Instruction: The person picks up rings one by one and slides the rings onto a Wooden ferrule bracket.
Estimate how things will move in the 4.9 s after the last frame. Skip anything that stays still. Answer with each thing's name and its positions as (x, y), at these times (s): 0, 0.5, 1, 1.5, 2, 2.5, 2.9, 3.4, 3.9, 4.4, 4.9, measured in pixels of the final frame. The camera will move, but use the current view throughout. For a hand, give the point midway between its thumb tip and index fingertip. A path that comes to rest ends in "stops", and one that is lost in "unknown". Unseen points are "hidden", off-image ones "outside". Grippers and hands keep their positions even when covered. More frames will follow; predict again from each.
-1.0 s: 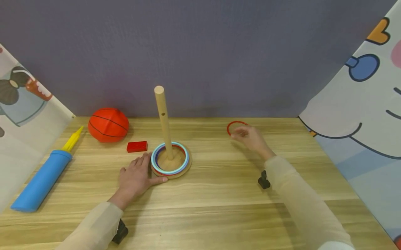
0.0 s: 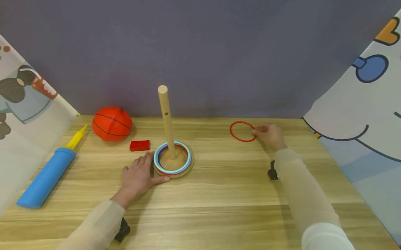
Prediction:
red plastic ring: (243, 132) (244, 132) (244, 140) (244, 142) (244, 144) (240, 140) (231, 136) (213, 130) (179, 108) (173, 104) (175, 131)
right hand: (257, 130) (256, 132) (256, 136) (254, 134) (255, 133) (248, 127) (239, 121) (220, 111) (191, 83) (187, 86) (186, 117)

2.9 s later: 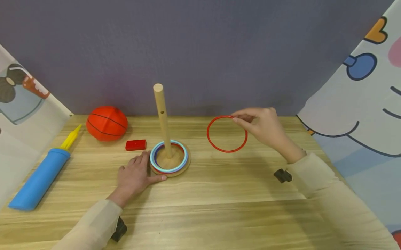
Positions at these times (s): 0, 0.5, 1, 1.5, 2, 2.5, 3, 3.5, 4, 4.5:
red plastic ring: (227, 134) (209, 128) (175, 106) (169, 102) (171, 130) (169, 151) (168, 156) stops
right hand: (235, 119) (216, 109) (187, 82) (183, 85) (182, 116) (179, 138) (176, 142) stops

